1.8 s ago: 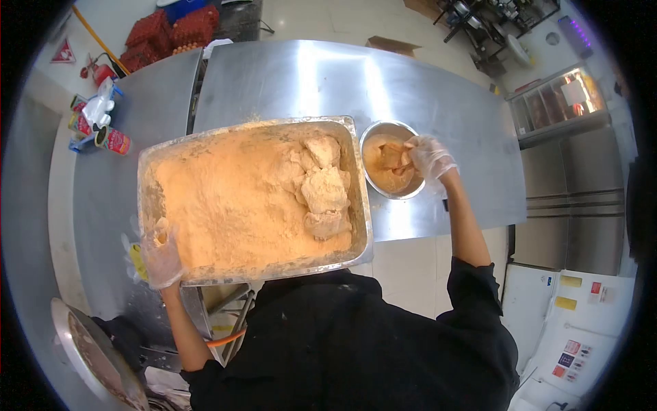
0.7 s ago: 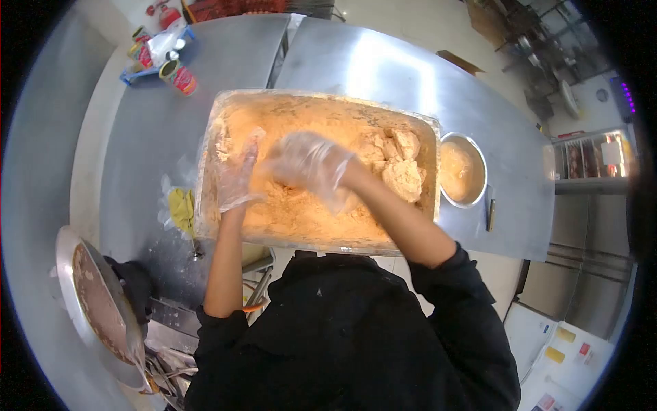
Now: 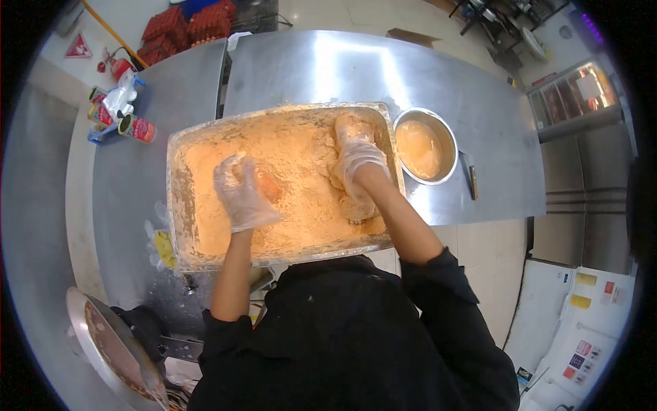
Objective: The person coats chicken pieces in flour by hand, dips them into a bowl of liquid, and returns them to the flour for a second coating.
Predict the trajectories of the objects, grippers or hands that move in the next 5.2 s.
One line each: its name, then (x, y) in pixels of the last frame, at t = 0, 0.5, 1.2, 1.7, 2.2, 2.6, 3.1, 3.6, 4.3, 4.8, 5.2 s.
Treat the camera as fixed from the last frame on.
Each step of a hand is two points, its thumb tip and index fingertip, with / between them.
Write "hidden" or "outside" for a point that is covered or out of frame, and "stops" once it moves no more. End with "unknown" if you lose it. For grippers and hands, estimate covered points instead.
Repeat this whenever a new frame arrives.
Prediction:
chicken piece: (354, 130) (362, 143) (361, 119) (368, 111) (432, 134) (418, 143) (423, 144) (437, 139) (275, 193) (270, 203) (270, 203)
chicken piece: (365, 172) (370, 172) (361, 161) (373, 150) (356, 155) (356, 155) (356, 155) (356, 155) (341, 161) (331, 165) (344, 165)
left hand: (247, 163)/(237, 160) (235, 211)/(224, 200) (219, 225)/(211, 225) (219, 223)/(210, 225) (217, 224)/(207, 225) (219, 223)/(211, 225) (220, 226)/(209, 225) (219, 226)/(210, 225) (219, 232)/(207, 228) (217, 227)/(208, 226) (218, 226)/(210, 227)
right hand: (348, 161)/(347, 137) (365, 150)/(364, 145) (373, 135)/(366, 127) (381, 126)/(378, 112) (429, 130)/(426, 123) (423, 162)/(418, 152) (424, 149)/(421, 145) (440, 139)/(436, 132) (275, 163)/(275, 148) (347, 167)/(336, 151) (358, 160)/(352, 152)

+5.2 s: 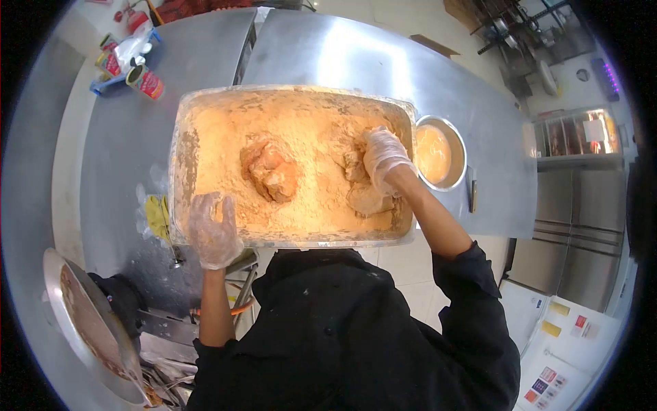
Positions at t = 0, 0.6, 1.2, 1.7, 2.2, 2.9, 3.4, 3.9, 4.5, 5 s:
chicken piece: (361, 156) (450, 145) (431, 153) (449, 153) (453, 155) (337, 142) (254, 188) stops
handful of chicken pieces: (373, 161) (373, 161) (373, 161) (373, 161) (373, 161) (373, 161) (373, 161) (364, 150) (355, 152) (363, 152)
left hand: (228, 198)/(218, 198) (233, 196)/(220, 195) (231, 196)/(220, 196) (229, 195)/(216, 194) (228, 199)/(215, 197) (227, 200)/(215, 198) (215, 203)/(209, 201) (226, 201)/(219, 197) stops
right hand: (376, 155)/(371, 145) (451, 140)/(446, 131) (426, 169)/(423, 153) (454, 148)/(453, 134) (457, 149)/(454, 137) (333, 125)/(330, 114) (255, 131)/(257, 128) (359, 164)/(348, 125) (366, 156)/(362, 140) (374, 161)/(371, 142)

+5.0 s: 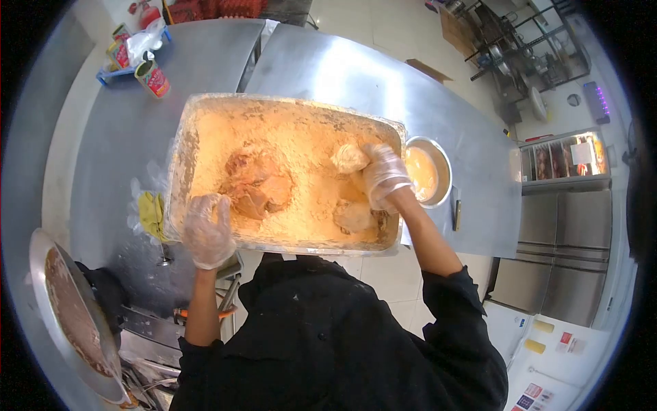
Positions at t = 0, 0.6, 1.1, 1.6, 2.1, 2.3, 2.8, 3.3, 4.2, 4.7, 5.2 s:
handful of chicken pieces: (355, 166) (430, 155) (416, 165) (423, 165) (417, 173) (415, 182) (427, 172) (439, 176) (254, 169) stops
chicken piece: (354, 216) (354, 216) (354, 216) (354, 216) (354, 216) (354, 216) (354, 216) (354, 216) (354, 216) (355, 213) (379, 186)
right hand: (365, 176)/(363, 158) (436, 149)/(439, 138) (428, 165)/(430, 153) (418, 174)/(425, 149) (413, 176)/(417, 157) (420, 184)/(415, 175) (434, 166)/(440, 154) (447, 170)/(443, 167) (274, 146)/(269, 130) (357, 215)/(357, 210) (381, 189)/(381, 184)

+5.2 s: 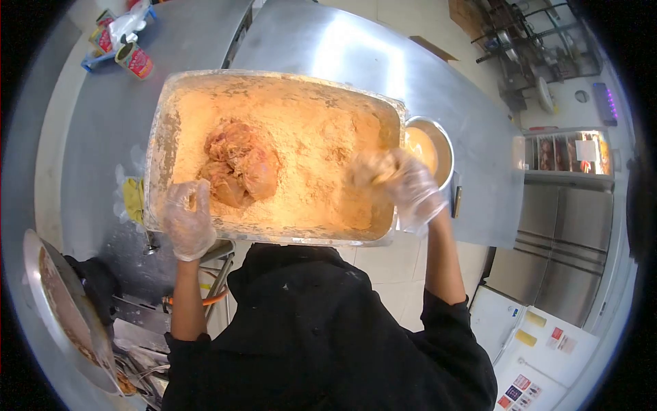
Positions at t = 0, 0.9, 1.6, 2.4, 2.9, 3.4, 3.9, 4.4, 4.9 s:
chicken piece: (374, 171) (414, 159) (421, 153) (426, 159) (438, 159) (420, 150) (417, 147) (413, 143) (410, 145)
chicken piece: (339, 139) (341, 133) (311, 124) (258, 154) (242, 157) (240, 161) (245, 157) (254, 151) (262, 153)
left hand: (203, 189)/(199, 187) (347, 148)/(336, 122) (303, 144)/(319, 117) (262, 183)/(261, 147) (251, 174)/(240, 153) (251, 177)/(240, 155) (257, 168)/(243, 143) (263, 165)/(249, 137) (272, 172)/(260, 134)
right hand: (375, 176)/(375, 169) (411, 156)/(415, 148) (433, 151)/(428, 146) (452, 153)/(441, 148) (455, 154)/(446, 148) (425, 146)/(422, 146) (423, 146)/(421, 145) (412, 163)/(411, 155) (416, 148)/(416, 141)

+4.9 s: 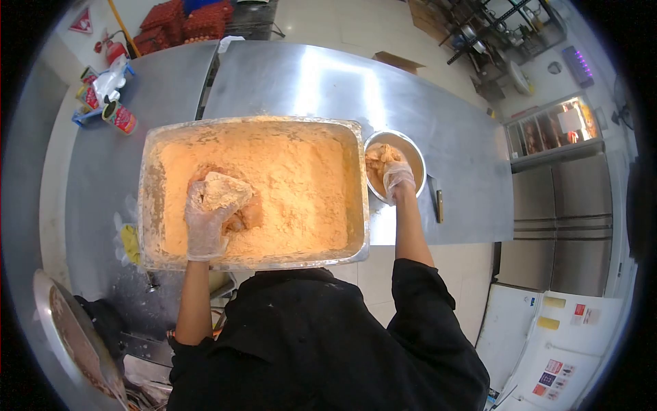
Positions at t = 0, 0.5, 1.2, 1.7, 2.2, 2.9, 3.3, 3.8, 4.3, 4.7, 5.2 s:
chicken piece: (382, 160) (376, 157) (399, 167) (350, 152) (262, 166) stops
chicken piece: (226, 192) (228, 198) (216, 193) (177, 187) (241, 148) (390, 156) (381, 167) (401, 154) (257, 190) stops
left hand: (235, 207)/(222, 176) (238, 210)/(227, 192) (218, 207)/(205, 187) (175, 211)/(173, 198) (228, 189)/(236, 169) (252, 183)/(251, 160) (280, 199)/(292, 180) (301, 193)/(303, 176) (202, 180)/(192, 162) (305, 193)/(310, 203) (208, 172)/(204, 155)
right hand: (386, 162)/(385, 155) (376, 157)/(378, 146) (404, 162)/(402, 153) (345, 154)/(329, 142) (253, 170)/(249, 146) (397, 159)/(395, 151) (386, 173)/(382, 167) (418, 168)/(415, 162) (283, 156)/(290, 159) (289, 140)/(293, 132) (287, 162)/(288, 153)

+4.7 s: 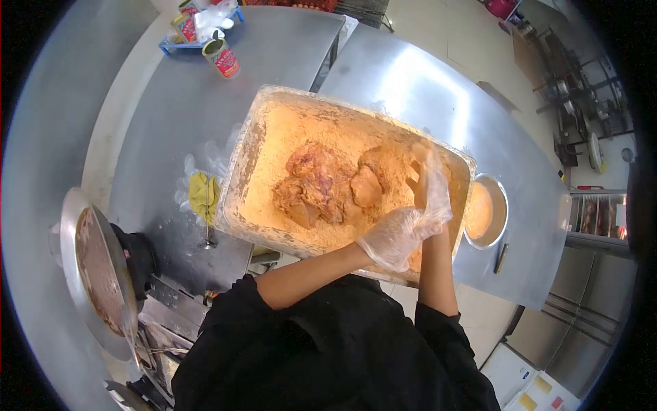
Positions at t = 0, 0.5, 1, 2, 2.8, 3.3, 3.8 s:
left hand: (437, 223)/(428, 229) (316, 150)/(315, 131) (293, 169)/(309, 140) (314, 148)/(319, 129) (333, 167)/(322, 166) (319, 182)/(315, 160) (349, 181)/(350, 192)
right hand: (423, 158)/(422, 149) (396, 169)/(397, 160) (362, 189)/(356, 176) (403, 157)/(399, 165) (365, 219)/(365, 200) (396, 202)/(392, 189) (377, 208)/(373, 203)

